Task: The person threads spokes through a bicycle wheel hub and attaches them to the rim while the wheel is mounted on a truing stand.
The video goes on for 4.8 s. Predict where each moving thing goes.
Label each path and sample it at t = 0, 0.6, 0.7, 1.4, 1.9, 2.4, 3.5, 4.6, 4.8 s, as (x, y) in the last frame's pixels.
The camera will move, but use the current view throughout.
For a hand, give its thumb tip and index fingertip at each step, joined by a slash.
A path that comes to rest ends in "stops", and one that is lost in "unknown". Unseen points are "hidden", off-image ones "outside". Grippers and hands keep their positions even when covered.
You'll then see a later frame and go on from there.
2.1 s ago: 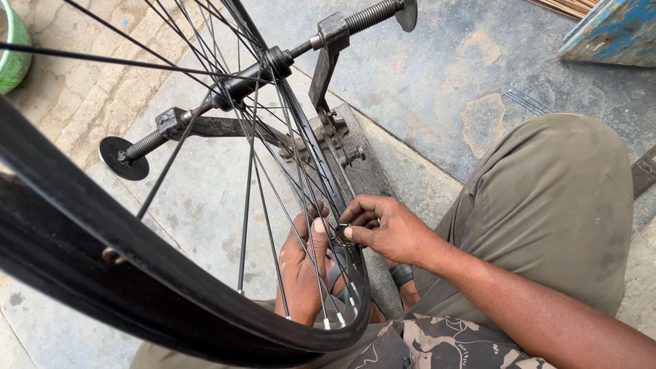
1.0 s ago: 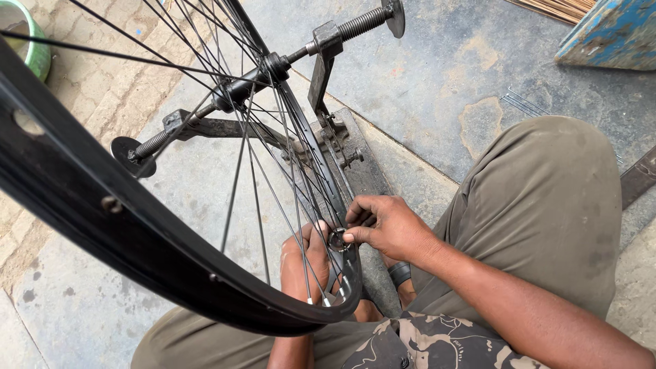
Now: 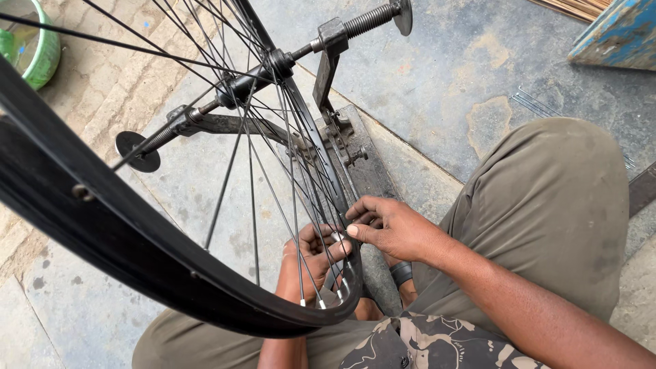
round metal spoke wrench: (341, 242) (337, 227) (326, 220) (342, 260) (341, 264) (336, 241) (334, 268) (340, 267) (340, 267)
left hand: (348, 244)/(338, 235) (337, 231)/(329, 225) (321, 224)/(312, 214) (340, 257)/(344, 240) (329, 259)/(344, 249) (337, 249)/(328, 239) (333, 267)/(339, 249) (340, 266)/(339, 255) (336, 267)/(339, 256)
right hand: (352, 232)/(351, 219) (358, 241)/(353, 228) (359, 242)/(353, 230) (361, 239)/(350, 228) (361, 240)/(350, 232) (363, 240)/(353, 224) (364, 246)/(351, 217) (374, 293)/(376, 263) (374, 296)/(373, 267)

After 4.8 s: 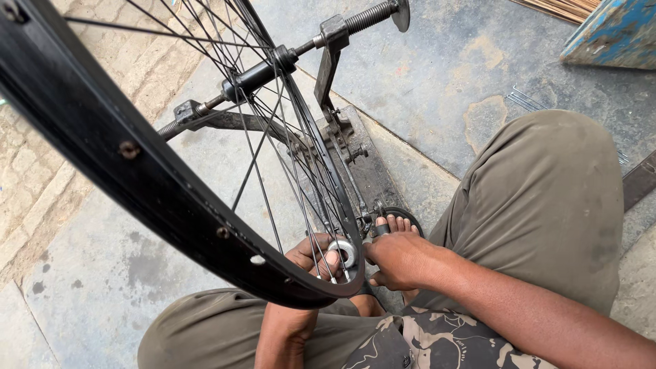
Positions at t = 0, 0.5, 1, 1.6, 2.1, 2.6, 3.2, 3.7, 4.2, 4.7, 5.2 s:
left hand: (338, 253)/(341, 244) (333, 271)/(328, 252) (330, 294)/(329, 278) (257, 303)/(252, 281) (288, 282)/(266, 262) (345, 292)/(340, 269) (244, 268)/(246, 258) (197, 325)/(206, 322) (235, 282)/(199, 252) (347, 296)/(342, 260) (363, 263)/(337, 236)
right hand: (376, 286)/(375, 258) (374, 289)/(373, 258) (375, 292)/(371, 265) (372, 311)/(367, 295) (389, 287)/(369, 277) (389, 281)/(373, 274) (392, 283)/(378, 275) stops

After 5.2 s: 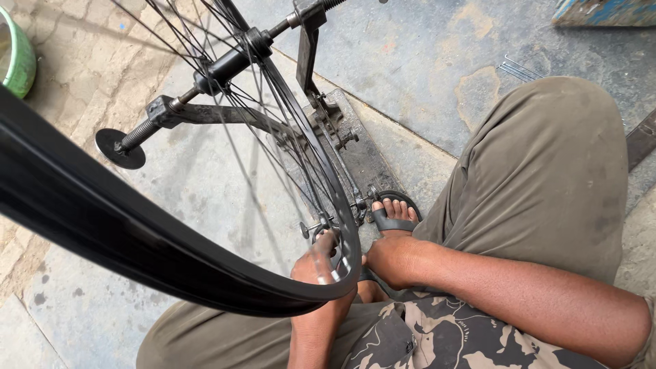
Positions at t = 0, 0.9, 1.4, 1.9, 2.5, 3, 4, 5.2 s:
round metal spoke wrench: hidden hidden hidden hidden (375, 194) hidden hidden (378, 168)
left hand: (358, 258)/(329, 234) (358, 260)/(328, 235) (359, 260)/(325, 233) (361, 256)/(324, 228) (341, 257)/(331, 228) (338, 262)/(331, 235) (177, 303)/(182, 292) (335, 261)/(319, 236)
right hand: (390, 274)/(380, 271) (393, 275)/(382, 271) (392, 275)/(384, 272) (393, 273)/(385, 270) (367, 193)/(365, 189) (367, 192)/(362, 178) (378, 148)/(379, 165) (373, 163)/(377, 156)

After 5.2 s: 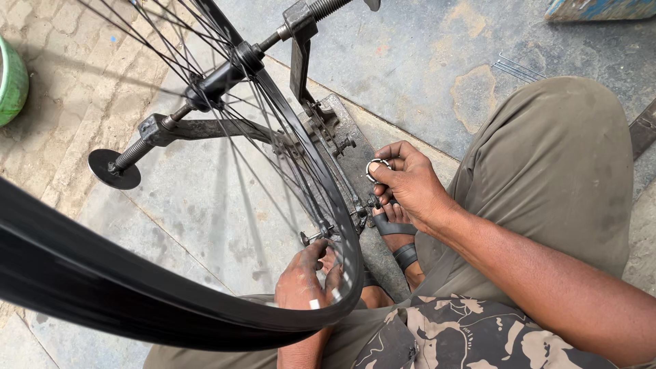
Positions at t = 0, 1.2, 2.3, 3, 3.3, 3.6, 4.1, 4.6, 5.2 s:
black spoked bicycle wheel: (223, 78) (226, 79) (225, 77) (224, 75) (223, 76) (222, 74) (222, 75) (268, 84) (219, 81)
round metal spoke wrench: (378, 171) (378, 173) (375, 177) (374, 177) (373, 177) (373, 177) (358, 179) (390, 201) (348, 208)
left hand: (337, 269)/(319, 243) (352, 301)/(340, 285) (334, 277)/(336, 251) (290, 310)/(270, 301) (324, 310)/(322, 306) (348, 292)/(338, 289) (315, 197)/(297, 177) (333, 202)/(314, 183) (321, 218)/(307, 199)
right hand: (373, 167)/(377, 159) (370, 171)/(373, 164) (368, 173)/(371, 166) (367, 174)/(371, 166) (367, 174)/(370, 167) (366, 175)/(369, 166) (367, 174)/(354, 167) (389, 205)/(370, 193) (346, 209)/(341, 197)

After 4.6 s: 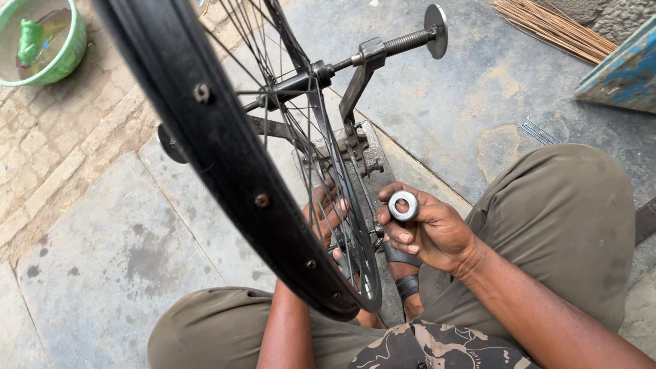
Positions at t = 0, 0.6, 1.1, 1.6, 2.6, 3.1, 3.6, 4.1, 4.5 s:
black spoked bicycle wheel: (295, 86) (254, 79) (260, 73) (259, 71) (258, 75) (260, 75) (263, 70) stops
round metal spoke wrench: (403, 206) (360, 210) (353, 216) (346, 225) (349, 225) (350, 224) (333, 215) (341, 240) (342, 234)
left hand: (345, 203)/(327, 184) (335, 217)/(321, 198) (329, 215)/(326, 200) (349, 222)/(352, 204) (358, 234)/(351, 217) (343, 212)/(340, 219) (333, 211)/(320, 199) (340, 238)/(335, 226) (346, 237)/(338, 222)
right hand: (401, 210)/(384, 197) (358, 211)/(354, 199) (354, 220)/(349, 206) (352, 232)/(347, 215) (365, 220)/(358, 212) (355, 222)/(361, 216) (362, 225)/(361, 218) (369, 234)/(359, 221) (370, 237)/(358, 214)

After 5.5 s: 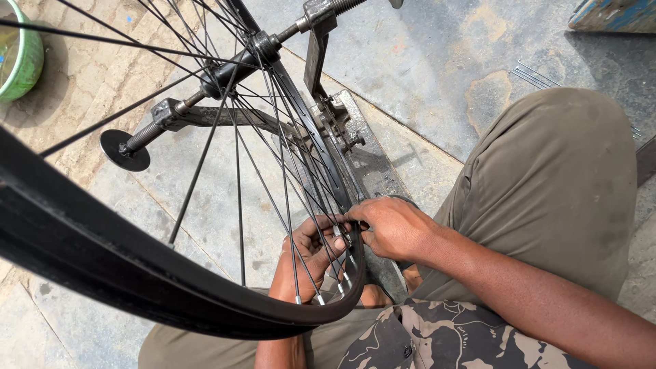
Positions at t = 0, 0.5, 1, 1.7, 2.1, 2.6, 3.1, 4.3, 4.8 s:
round metal spoke wrench: (341, 235) (341, 223) (333, 251) (340, 251) (344, 230) (343, 229) (340, 228) (335, 258) (335, 255)
left hand: (348, 242)/(344, 225) (348, 221)/(329, 225) (335, 252)/(332, 233) (342, 254)/(344, 239) (356, 231)/(335, 239) (340, 230)/(333, 226) (339, 229)/(328, 223) (317, 255)/(331, 237) (322, 252)/(340, 229)
right hand: (365, 237)/(352, 218) (368, 242)/(351, 205) (366, 242)/(352, 205) (358, 241)/(354, 207) (371, 239)/(353, 205) (374, 238)/(350, 205) (377, 238)/(350, 204) (378, 241)/(349, 204) (376, 246)/(350, 205)

